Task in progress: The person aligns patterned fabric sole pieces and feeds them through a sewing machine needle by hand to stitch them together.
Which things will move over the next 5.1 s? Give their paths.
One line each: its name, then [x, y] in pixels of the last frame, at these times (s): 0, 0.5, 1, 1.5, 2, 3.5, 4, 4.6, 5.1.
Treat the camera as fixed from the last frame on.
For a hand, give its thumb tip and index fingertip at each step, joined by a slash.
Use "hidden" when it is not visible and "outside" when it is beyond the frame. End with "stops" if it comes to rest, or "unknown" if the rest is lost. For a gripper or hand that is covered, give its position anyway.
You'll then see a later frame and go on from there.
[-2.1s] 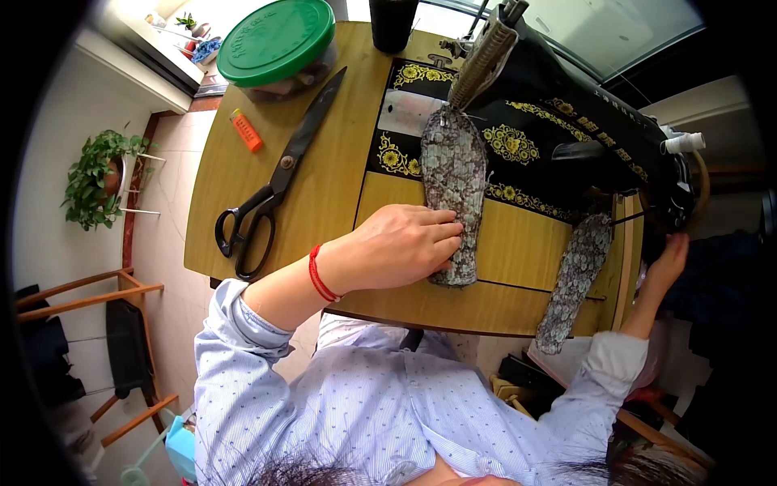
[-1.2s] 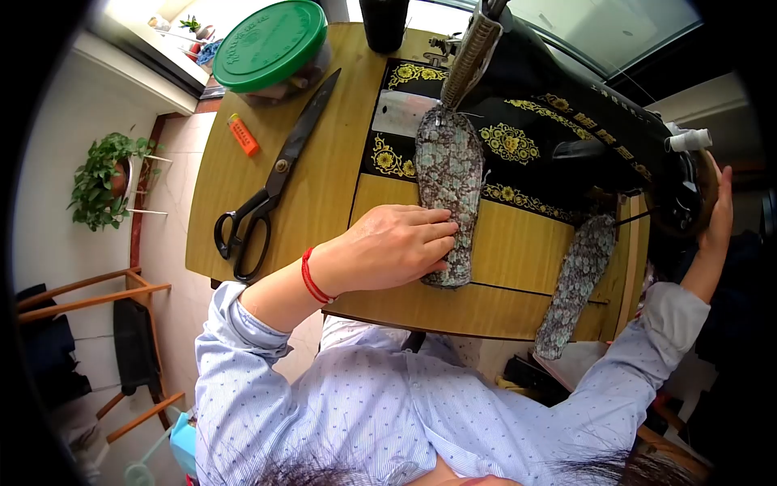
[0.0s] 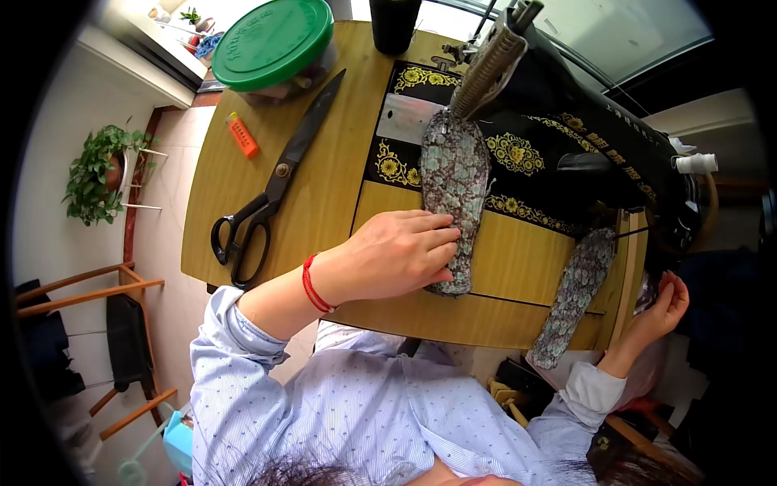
patterned fabric sole piece: [455, 198] [454, 193] [454, 187] [455, 180] [455, 172] [457, 150] [457, 143] [457, 140] [457, 136]
left hand: [444, 277]/[446, 248] [440, 274]/[445, 243] [437, 261]/[446, 210] [438, 249]/[444, 201] [435, 240]/[441, 202] [435, 243]/[443, 211] [432, 238]/[444, 208] [425, 226]/[439, 202] [417, 216]/[432, 197]
right hand: [667, 283]/[670, 273] [539, 231]/[535, 195] [479, 214]/[474, 167] [482, 214]/[468, 174] [489, 207]/[463, 176] [483, 200]/[465, 163] [488, 195]/[470, 157] unknown

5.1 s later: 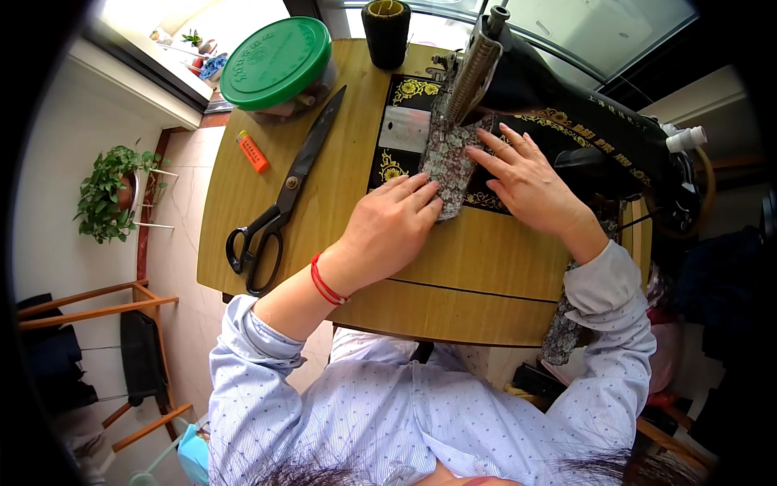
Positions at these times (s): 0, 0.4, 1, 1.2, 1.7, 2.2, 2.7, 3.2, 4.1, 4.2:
left hand: [421, 220]/[434, 201] [413, 212]/[428, 193] [415, 212]/[429, 200] [408, 207]/[422, 196] [411, 201]/[426, 186] [396, 189]/[404, 174] [400, 174]/[399, 136] [395, 145]/[394, 118] [420, 113]/[418, 90] [422, 114]/[416, 93]
right hand: [488, 183]/[471, 149] [498, 146]/[486, 123] [493, 73]/[495, 60] [494, 76]/[498, 62] [496, 104]/[501, 91] [504, 117]/[503, 115] [519, 131]/[521, 118] [518, 136]/[517, 114] [501, 187]/[481, 167] [501, 188]/[484, 166]

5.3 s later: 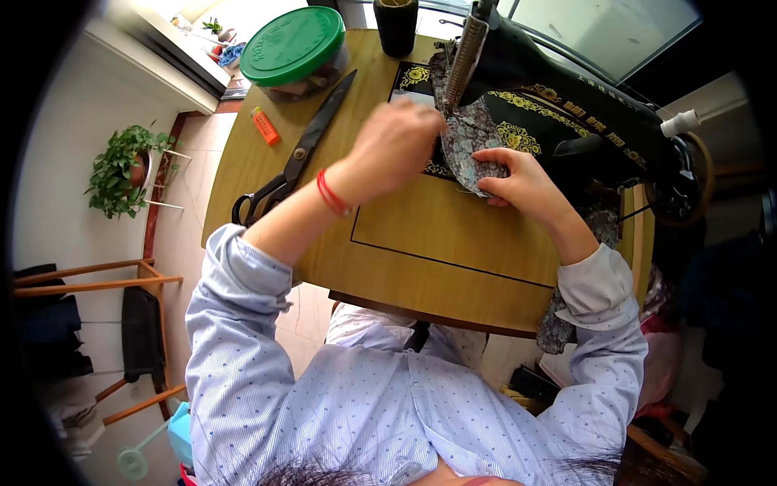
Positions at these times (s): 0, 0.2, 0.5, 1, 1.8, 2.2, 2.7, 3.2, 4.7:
left hand: [428, 138]/[436, 124] [445, 196]/[451, 162] [440, 204]/[446, 165] [437, 201]/[442, 160] [435, 190]/[440, 153] [428, 181]/[436, 156] [431, 188]/[436, 168] [440, 199]/[447, 172] [447, 202]/[442, 156]
right hand: [477, 183]/[471, 161] [468, 189]/[463, 165] [462, 190]/[458, 165] [462, 187]/[457, 164] [480, 155]/[476, 136] [477, 160]/[472, 135] [477, 156]/[473, 130] [480, 150]/[473, 128] [480, 96]/[469, 77]

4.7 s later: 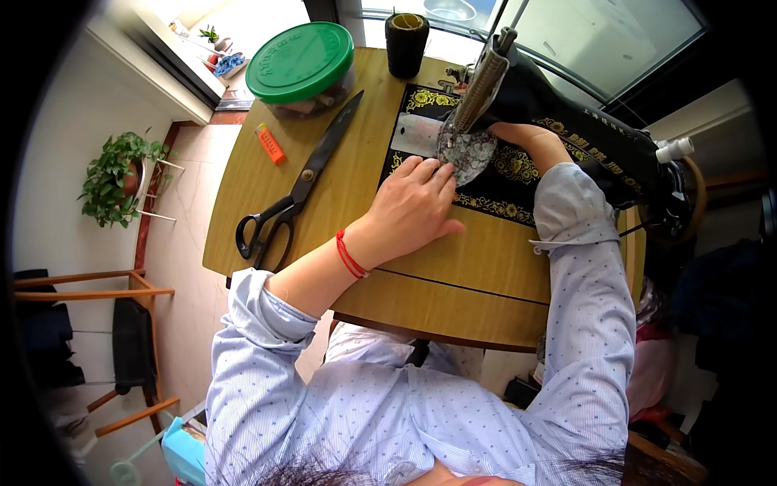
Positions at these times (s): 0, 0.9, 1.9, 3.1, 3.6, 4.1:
patterned fabric sole piece: [470, 142] [479, 147] [483, 169] [466, 165] [461, 160] [461, 156]
left hand: [452, 225]/[448, 180] [445, 208]/[441, 165] [438, 192]/[428, 143] [445, 206]/[441, 159] [443, 209]/[439, 161] [445, 208]/[442, 168]
right hand: [480, 117]/[469, 98] [487, 105]/[490, 96] [494, 173]/[504, 166] [499, 199]/[485, 190] [489, 199]/[477, 188] [479, 198]/[466, 187]

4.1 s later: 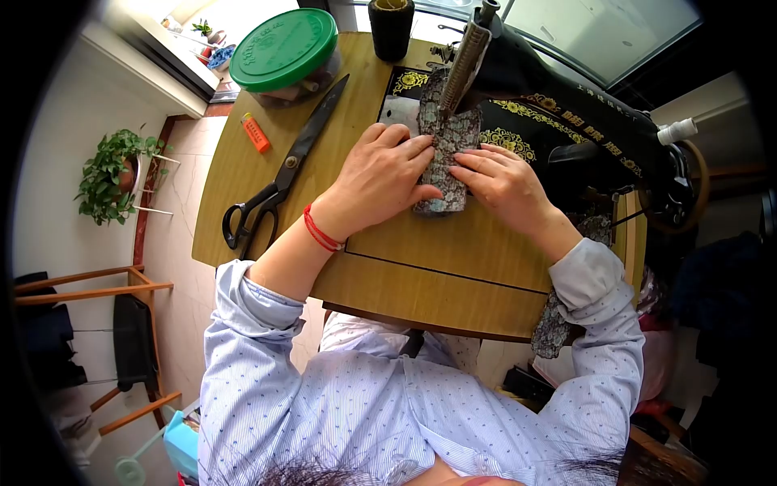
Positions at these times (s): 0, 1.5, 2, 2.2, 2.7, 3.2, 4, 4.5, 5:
patterned fabric sole piece: [449, 139] [446, 130] [447, 127] [451, 128] stops
left hand: [433, 193]/[430, 152] [423, 189]/[427, 150] [421, 187]/[428, 152] [420, 185]/[430, 163] [424, 198]/[441, 182] [421, 198]/[437, 181] [416, 185]/[421, 174] [418, 182]/[427, 168] [414, 176]/[424, 164]
right hand: [470, 182]/[455, 171] [467, 180]/[454, 155] [469, 175]/[456, 149] [485, 127]/[483, 112] [468, 62]/[473, 58] [471, 61]/[477, 57] [476, 60]/[482, 57] [478, 62]/[483, 58] [483, 67]/[487, 63]

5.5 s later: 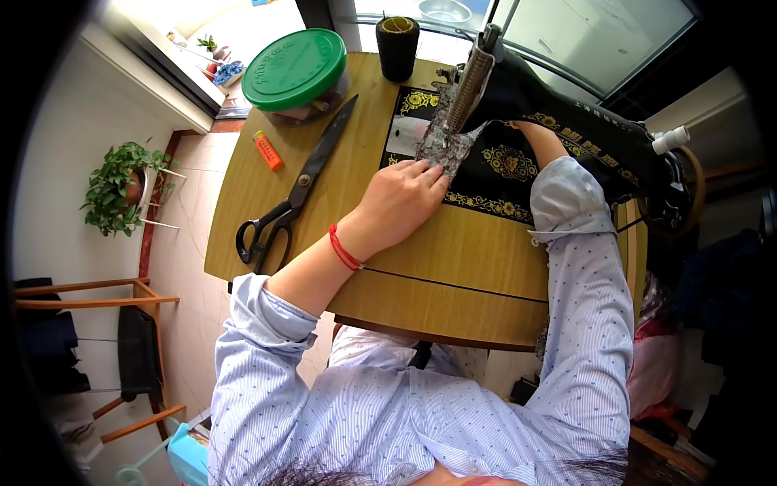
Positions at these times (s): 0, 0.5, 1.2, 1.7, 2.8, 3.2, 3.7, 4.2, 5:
patterned fabric sole piece: [453, 137] [449, 135] [464, 132] [471, 130] [476, 144] [480, 150] [487, 155] [480, 152] [450, 177]
left hand: [429, 192]/[439, 177] [437, 190]/[444, 177] [401, 157]/[406, 155] [390, 147]/[401, 133] [413, 155]/[415, 123] [436, 192]/[440, 169] [484, 243]/[491, 188] [490, 252]/[501, 193] [465, 283]/[441, 228]
right hand: [494, 93]/[498, 88] [502, 98]/[506, 93] [515, 108]/[520, 100] [530, 141]/[530, 140] [528, 192]/[530, 191] [523, 200]/[524, 198] [494, 102]/[475, 98] [504, 56]/[471, 30] [518, 74]/[502, 62]

